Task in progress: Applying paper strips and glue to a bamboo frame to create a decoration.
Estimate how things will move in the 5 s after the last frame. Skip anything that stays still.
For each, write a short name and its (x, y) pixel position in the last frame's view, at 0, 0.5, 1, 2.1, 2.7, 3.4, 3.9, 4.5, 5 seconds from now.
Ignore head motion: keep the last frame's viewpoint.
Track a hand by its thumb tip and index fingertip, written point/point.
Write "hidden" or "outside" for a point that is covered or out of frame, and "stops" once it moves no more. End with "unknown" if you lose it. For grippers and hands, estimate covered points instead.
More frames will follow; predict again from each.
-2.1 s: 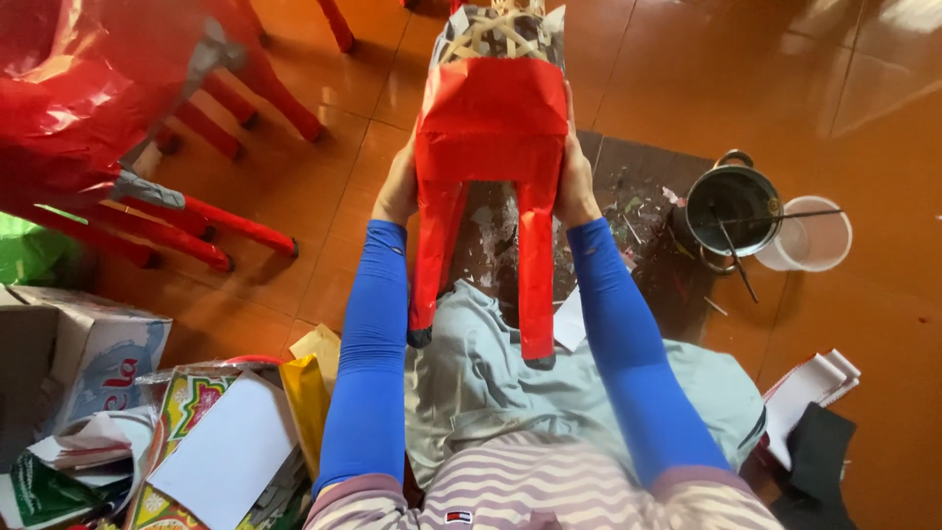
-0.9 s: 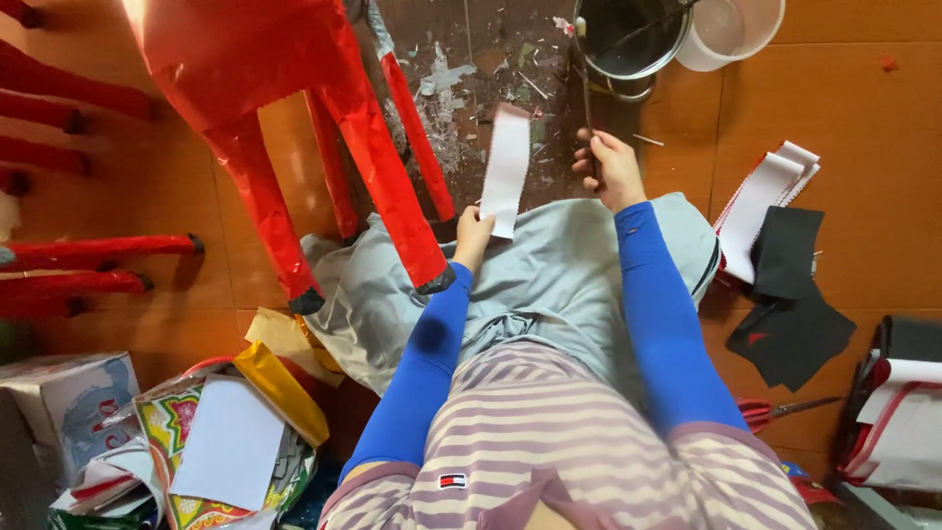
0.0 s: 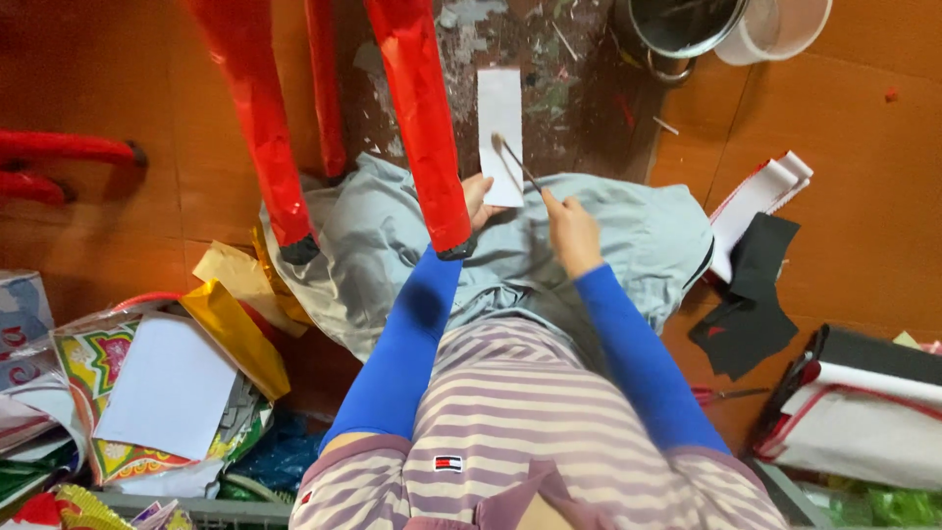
red paper-covered bamboo horse: (346, 52) (346, 52) (346, 52) (346, 52) (346, 52) (346, 52) outside outside outside
glue brush stick: (521, 166) (556, 212) (527, 130) (729, 31) stops
red and white paper strip: (500, 137) (506, 114) (514, 158) (557, 138) (591, 197) outside outside outside outside
left hand: (493, 176)/(504, 165) (486, 159)/(502, 156) (495, 193)/(514, 193) (524, 141)/(549, 134) (551, 192)/(561, 181) unknown
right hand: (560, 211)/(547, 185) (574, 256)/(567, 236) (544, 182)/(535, 151) (580, 185)/(561, 182) (581, 189)/(587, 126) outside outside outside outside

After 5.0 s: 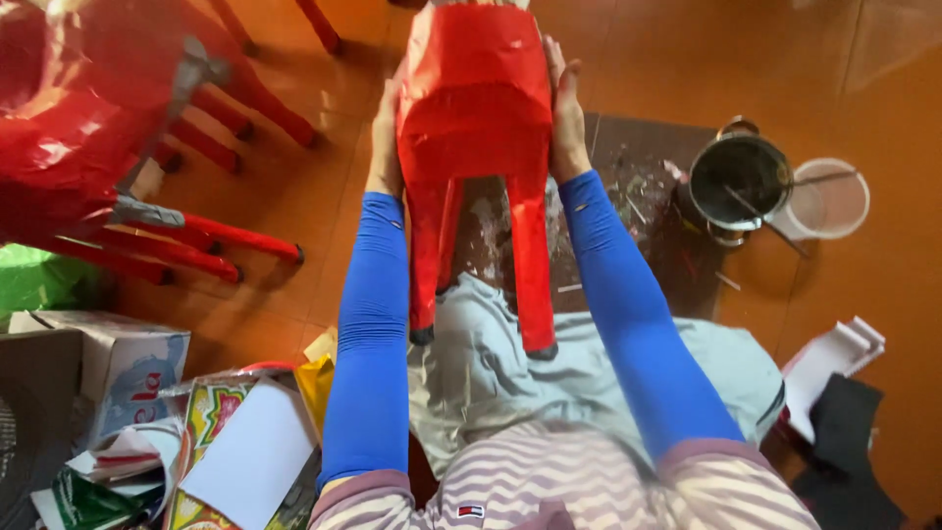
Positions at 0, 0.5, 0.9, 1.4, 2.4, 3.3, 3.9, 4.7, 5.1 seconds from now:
red paper-covered bamboo horse: (474, 125) (506, 150) (540, 138) (563, 174) (591, 168) stops
bundle of red and white paper strips: hidden hidden hidden hidden (772, 355) (685, 335) (557, 338) (550, 353) (558, 351)
black paper piece: (845, 420) (845, 420) (845, 420) (845, 420) (824, 390) (826, 406) stops
left hand: (394, 88)/(426, 80) (456, 286)/(448, 239) (479, 219)/(476, 195) (518, 192)/(509, 184) (518, 337)/(520, 345) (577, 323)/(590, 345) (582, 322)/(596, 308) (585, 332)/(601, 334) (587, 335)/(600, 320)
right hand: (579, 68)/(554, 40) (543, 297)/(536, 235) (570, 253)/(586, 196) (551, 260)/(552, 233) (772, 379)/(774, 375) (598, 357)/(604, 349) (558, 382)/(551, 348) (611, 322)/(612, 311) (617, 316)/(621, 306)

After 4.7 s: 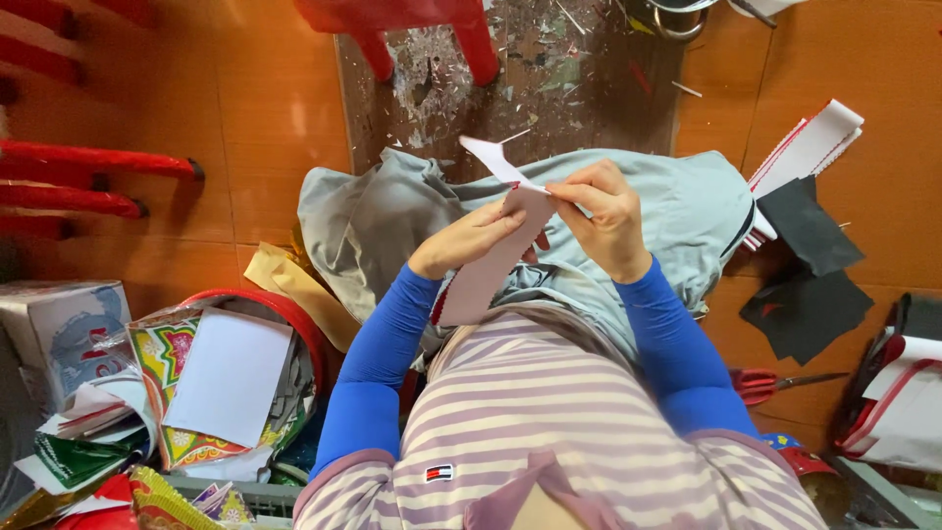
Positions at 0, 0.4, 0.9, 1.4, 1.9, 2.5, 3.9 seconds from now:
bundle of red and white paper strips: (496, 243) (505, 239) (500, 225) (530, 182) (494, 195) (508, 201) (497, 184)
red-handled scissors: (773, 384) (773, 384) (773, 384) (773, 384) (773, 384) (773, 384) (575, 267)
left hand: (526, 217)/(548, 212) (528, 221)/(544, 195) (525, 217)/(545, 204) (523, 207)/(510, 154) (502, 159)/(500, 126) (452, 141)/(464, 117) (491, 194)/(483, 132)
right hand: (554, 199)/(551, 188) (560, 190)/(562, 179) (551, 198)/(548, 182) (561, 195)/(564, 188) (515, 182)/(515, 163) (748, 320)/(754, 313) (594, 306)/(558, 281)

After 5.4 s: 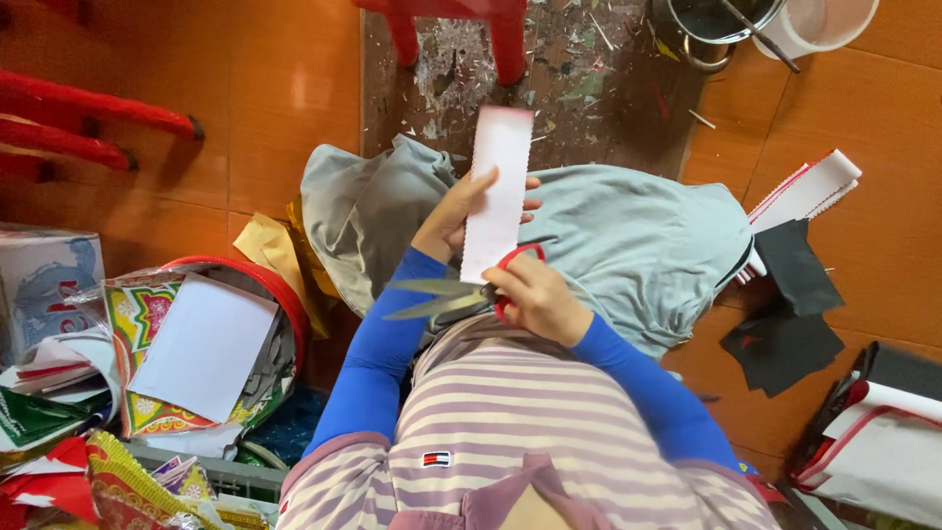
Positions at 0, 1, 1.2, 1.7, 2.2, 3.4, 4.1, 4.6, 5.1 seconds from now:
glue brush stick: (760, 34) (760, 34) (760, 34) (760, 34) (738, 22) (507, 150) (493, 206) (505, 235) (496, 161)
bundle of red and white paper strips: (497, 194) (502, 204) (500, 193) (569, 151) (577, 119) (551, 144) stops
red and white paper strip: hidden hidden hidden hidden (558, 110) (498, 142) (497, 136) (490, 136) (498, 176)
red-handled scissors: (483, 294) (610, 177) (672, 105) (680, 120) stops
left hand: (488, 166)/(524, 171) (495, 211)/(516, 181) (493, 179)/(508, 171) (543, 175)/(552, 161) (530, 154)/(526, 140) (490, 176)/(502, 170) (488, 171)/(495, 172) (476, 169)/(492, 169) (485, 205)/(504, 201)
right hand: (511, 296)/(490, 272) (607, 195)/(613, 204) (667, 125)/(679, 111) (607, 81)/(589, 46) (730, 89)/(741, 49) (555, 184)/(545, 173) (537, 250)/(528, 229) (548, 279)/(541, 260) (523, 199)/(521, 184)

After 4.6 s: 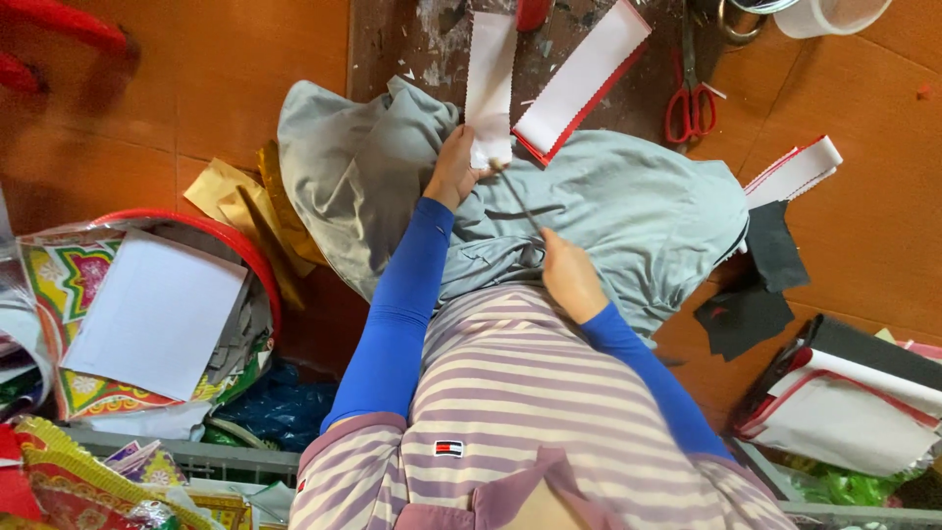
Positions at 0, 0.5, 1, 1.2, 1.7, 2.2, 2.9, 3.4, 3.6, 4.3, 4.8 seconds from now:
red paper-covered bamboo horse: (531, 13) (531, 13) (531, 13) (531, 13) (531, 13) (531, 13) (531, 13) outside outside outside outside
glue brush stick: (520, 200) (515, 116) (734, 16) (812, 46) (812, 46) (812, 46) (812, 46) (812, 46) (812, 46) (812, 46) outside
red and white paper strip: (490, 88) (494, 135) (493, 136) (510, 143) (522, 133) outside outside outside outside outside outside
left hand: (472, 125)/(488, 126) (480, 166)/(498, 163) (481, 165)/(495, 160) (489, 149)/(509, 145) (515, 153)/(517, 114) outside outside outside outside outside (528, 130)/(513, 111)
right hand: (552, 248)/(544, 229) (526, 163)/(525, 145) (698, 86)/(710, 59) (668, 111)/(686, 69) (546, 143)/(544, 116) outside outside outside outside outside (745, 27)/(761, 1)

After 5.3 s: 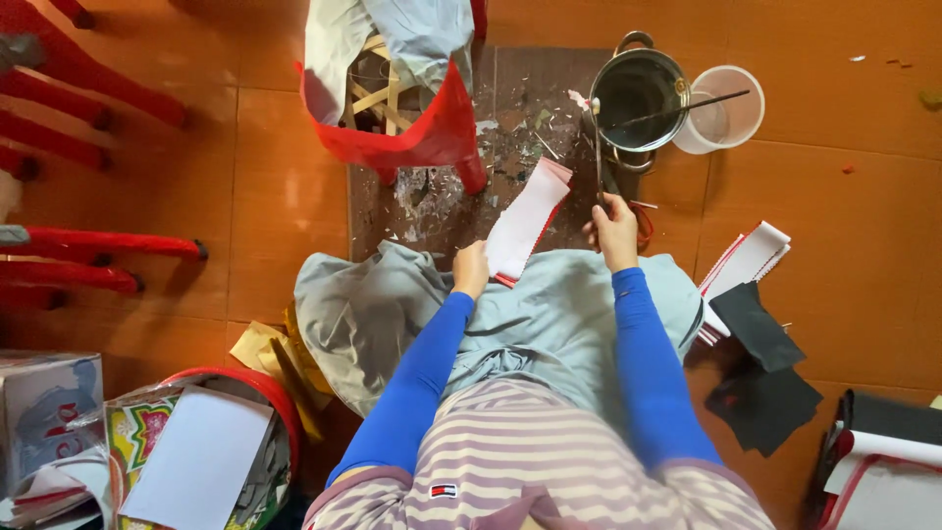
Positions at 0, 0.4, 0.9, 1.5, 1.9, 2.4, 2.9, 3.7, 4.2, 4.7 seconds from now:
glue brush stick: (598, 152) (606, 149) (494, 239) (502, 310) (528, 291) (509, 240) (625, 131) (617, 208) stops
red and white paper strip: (525, 221) (500, 236) (478, 243) (484, 243) (478, 244) (489, 269) (491, 267) (473, 243) (408, 129) (405, 142)
left hand: (487, 254)/(487, 245) (477, 277)/(476, 268) (476, 288)/(475, 276) (479, 279)/(491, 276) (470, 275)/(486, 272) (480, 299)/(498, 296) (479, 281)/(496, 276) (440, 260)/(436, 246) (264, 125)/(287, 129) (251, 123)/(286, 150)
right hand: (595, 205)/(594, 195) (615, 188)/(601, 186) (526, 267)/(513, 250) (530, 342)/(522, 327) (552, 328)/(545, 310) (533, 283)/(524, 259) (612, 185)/(617, 148) (512, 237)/(502, 230) (528, 120)/(532, 137) (521, 139)/(524, 156)

